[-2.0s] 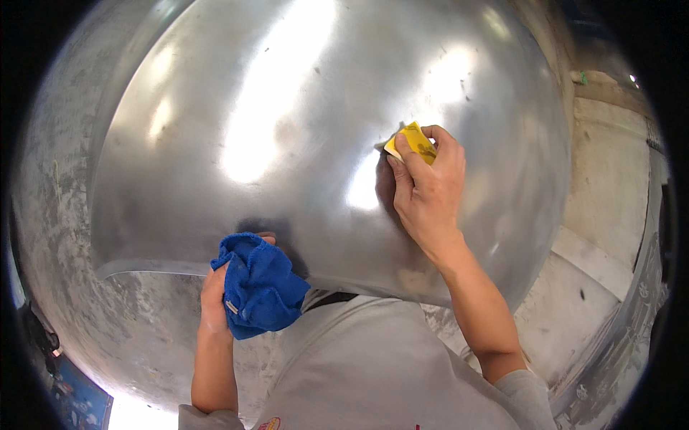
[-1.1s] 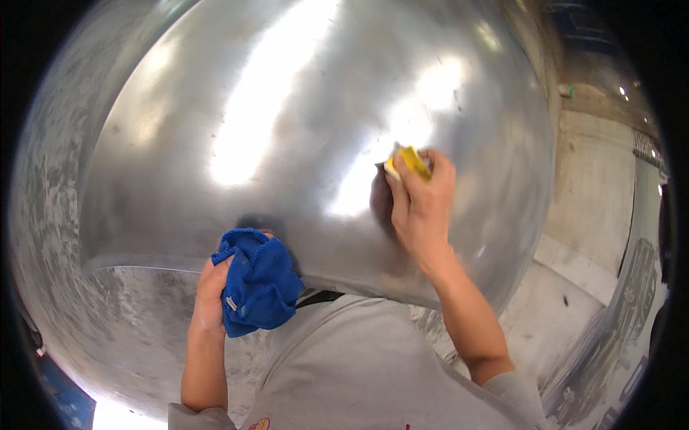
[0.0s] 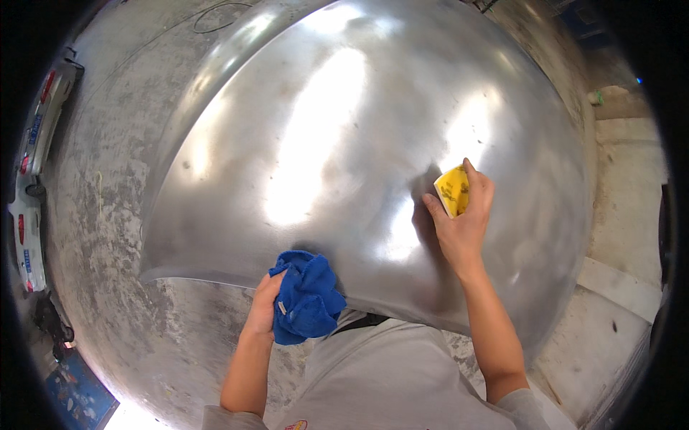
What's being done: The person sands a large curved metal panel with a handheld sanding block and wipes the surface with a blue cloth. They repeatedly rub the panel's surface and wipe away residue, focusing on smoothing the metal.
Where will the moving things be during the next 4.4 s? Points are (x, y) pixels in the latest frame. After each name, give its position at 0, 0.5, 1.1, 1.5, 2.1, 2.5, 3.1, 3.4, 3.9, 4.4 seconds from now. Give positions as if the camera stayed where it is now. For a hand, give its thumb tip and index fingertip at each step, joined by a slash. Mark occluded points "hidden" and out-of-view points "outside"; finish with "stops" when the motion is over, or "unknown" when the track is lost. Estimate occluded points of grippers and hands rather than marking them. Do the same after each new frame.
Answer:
yellow sanding block: (453, 190) (444, 145) (360, 80) (489, 158) (503, 168) (534, 253) (512, 254) (508, 246) (508, 249) (510, 252)
blue cloth: (307, 297) (312, 297) (319, 295) (312, 298) (291, 286) (302, 284) (307, 291) (311, 294) stops
left hand: (283, 270)/(298, 265) (295, 272)/(309, 268) (305, 273)/(318, 267) (294, 275)/(313, 262) (259, 254)/(287, 247) (275, 250)/(303, 237) (275, 249)/(310, 238) (274, 254)/(311, 243) (281, 251)/(310, 243) (279, 250)/(314, 242)
right hand: (427, 197)/(466, 162) (419, 157)/(455, 116) (335, 98)/(373, 59) (467, 160)/(503, 141) (487, 172)/(522, 163) (519, 245)/(546, 245) (497, 258)/(515, 245) (495, 253)/(506, 241) stops

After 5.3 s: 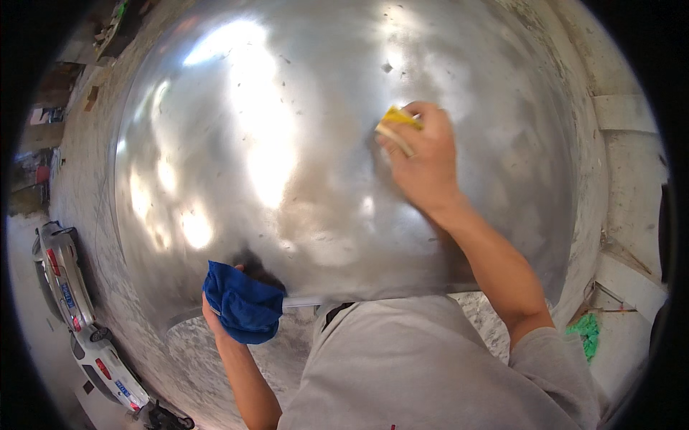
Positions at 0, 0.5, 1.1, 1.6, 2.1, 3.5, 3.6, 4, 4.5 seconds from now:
yellow sanding block: (398, 126) (433, 144) (424, 134) (424, 133) (423, 130) (442, 85) (447, 87) (418, 72) (417, 75)
right hand: (387, 142)/(390, 126) (417, 155)/(421, 139) (409, 140)/(407, 130) (410, 140)/(410, 129) (411, 141)/(410, 130) (430, 88)/(436, 81) (433, 91)/(440, 81) (407, 88)/(407, 77) (406, 88)/(407, 81)

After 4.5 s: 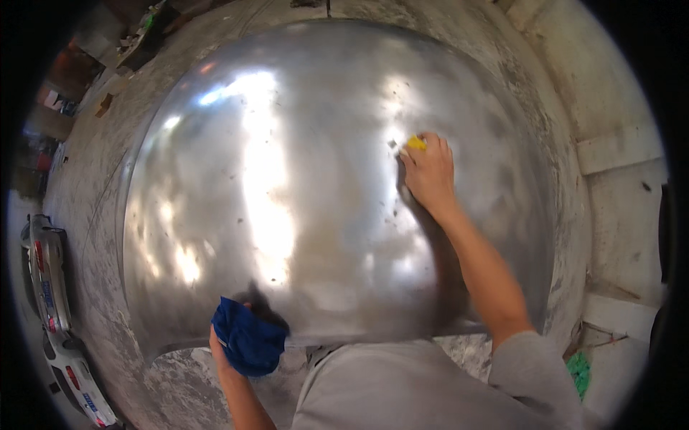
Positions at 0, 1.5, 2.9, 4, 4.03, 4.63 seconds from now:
yellow sanding block: (415, 146) (510, 258) (431, 307) (438, 303) (440, 308) (441, 302)
blue cloth: (249, 336) (225, 333) (237, 326) (248, 330) stops
left hand: (210, 315)/(231, 301) (190, 314)/(212, 301) (201, 306)/(227, 288) (211, 308)/(242, 293) stops
right hand: (404, 158)/(406, 152) (502, 258)/(506, 247) (417, 317)/(420, 306) (423, 314)/(428, 304) stops

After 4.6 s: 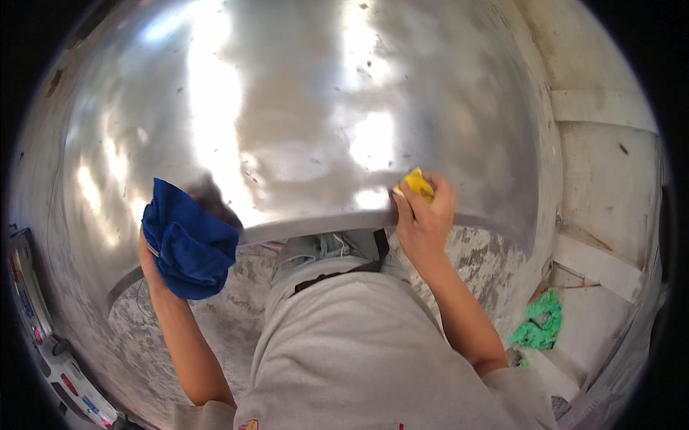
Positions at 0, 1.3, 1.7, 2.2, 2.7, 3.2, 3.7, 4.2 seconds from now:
yellow sanding block: (415, 186) (423, 221) (392, 239) (451, 221) (455, 214) (476, 163) (448, 124) (474, 148)
blue cloth: (189, 240) (177, 240) (161, 244) (157, 249) (210, 242) (212, 250) (214, 259) (217, 260)
left hand: (144, 219)/(175, 195) (135, 222)/(163, 196) (128, 228)/(152, 206) (123, 229)/(145, 200) (162, 218)/(190, 190) (162, 236)/(191, 205) (164, 248)/(189, 214) (168, 249)/(190, 217)
right hand: (400, 203)/(404, 189) (408, 236)/(412, 209) (382, 261)/(381, 235) (437, 236)/(444, 216) (439, 227)/(448, 205) (461, 173)/(470, 147) (426, 139)/(457, 84) (453, 160)/(472, 109)

